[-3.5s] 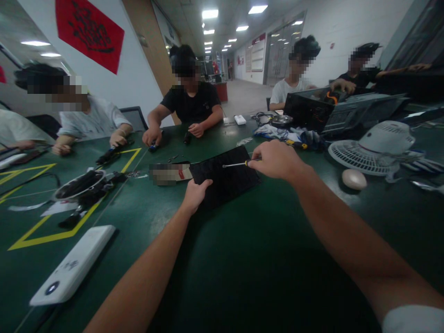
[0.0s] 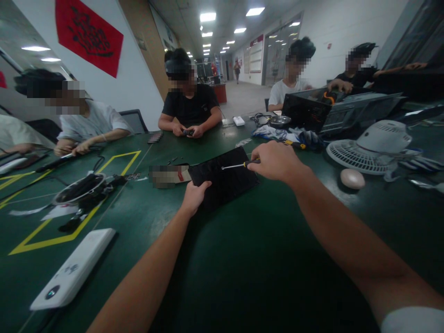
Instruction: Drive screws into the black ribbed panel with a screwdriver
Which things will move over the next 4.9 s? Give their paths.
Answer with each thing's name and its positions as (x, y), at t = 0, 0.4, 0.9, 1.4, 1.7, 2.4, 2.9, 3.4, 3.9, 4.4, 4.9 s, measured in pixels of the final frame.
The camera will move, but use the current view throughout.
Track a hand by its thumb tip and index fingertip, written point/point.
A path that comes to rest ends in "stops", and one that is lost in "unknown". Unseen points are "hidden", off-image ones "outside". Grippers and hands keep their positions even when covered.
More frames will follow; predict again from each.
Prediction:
right hand: (249, 164)/(252, 162) (251, 159)/(254, 160) (246, 162)/(248, 161) (247, 162)/(249, 162) (247, 162)/(252, 166) (254, 165)/(254, 161) (252, 167)/(250, 163) (252, 168)/(250, 164) (250, 167)/(250, 165) (257, 175)/(256, 167) (258, 178)/(259, 172)

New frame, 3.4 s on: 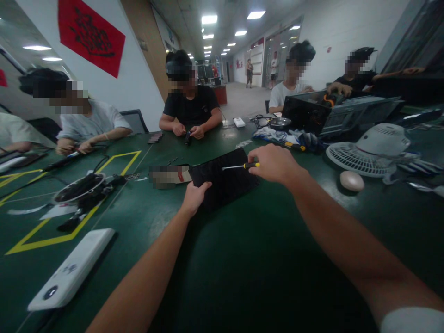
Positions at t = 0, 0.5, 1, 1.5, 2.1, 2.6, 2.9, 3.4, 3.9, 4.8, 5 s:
yellow and black screwdriver: (246, 166) (245, 167) (249, 168) (252, 171) (255, 160) (251, 162) (251, 162) (248, 165) (247, 164) (244, 167) (244, 166)
right hand: (252, 169)/(250, 165) (251, 168)/(250, 166) (257, 176)/(256, 168) (258, 179)/(259, 173) (261, 161)/(260, 158) (256, 162)/(256, 159) (256, 162)/(256, 160) (253, 165)/(253, 162) (251, 166)/(250, 162) (250, 168)/(247, 164) (248, 167)/(247, 165)

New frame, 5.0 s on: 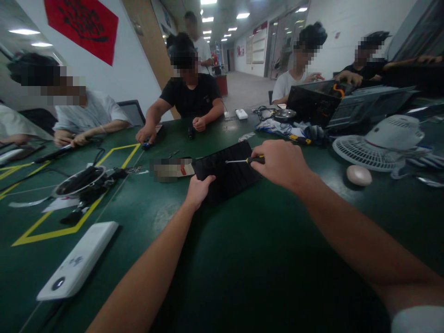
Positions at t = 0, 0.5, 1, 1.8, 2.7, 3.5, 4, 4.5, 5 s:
right hand: (253, 161)/(252, 159) (253, 160)/(256, 163) (264, 158)/(260, 153) (260, 160)/(256, 157) (256, 162)/(256, 160) (260, 159)/(260, 157) (259, 158)/(255, 153) (258, 158)/(254, 153) (255, 160)/(256, 158)

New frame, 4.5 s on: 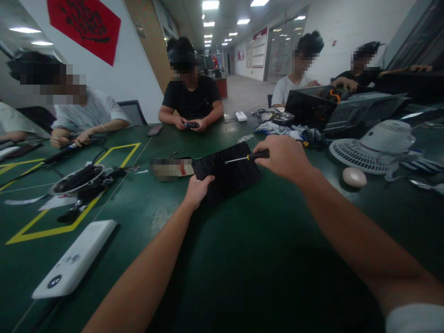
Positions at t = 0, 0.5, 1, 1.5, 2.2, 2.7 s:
right hand: (257, 159)/(253, 155) (254, 161)/(255, 159) (253, 165)/(258, 164) (257, 165)/(258, 162) (255, 166)/(253, 163) (249, 161)/(257, 169)

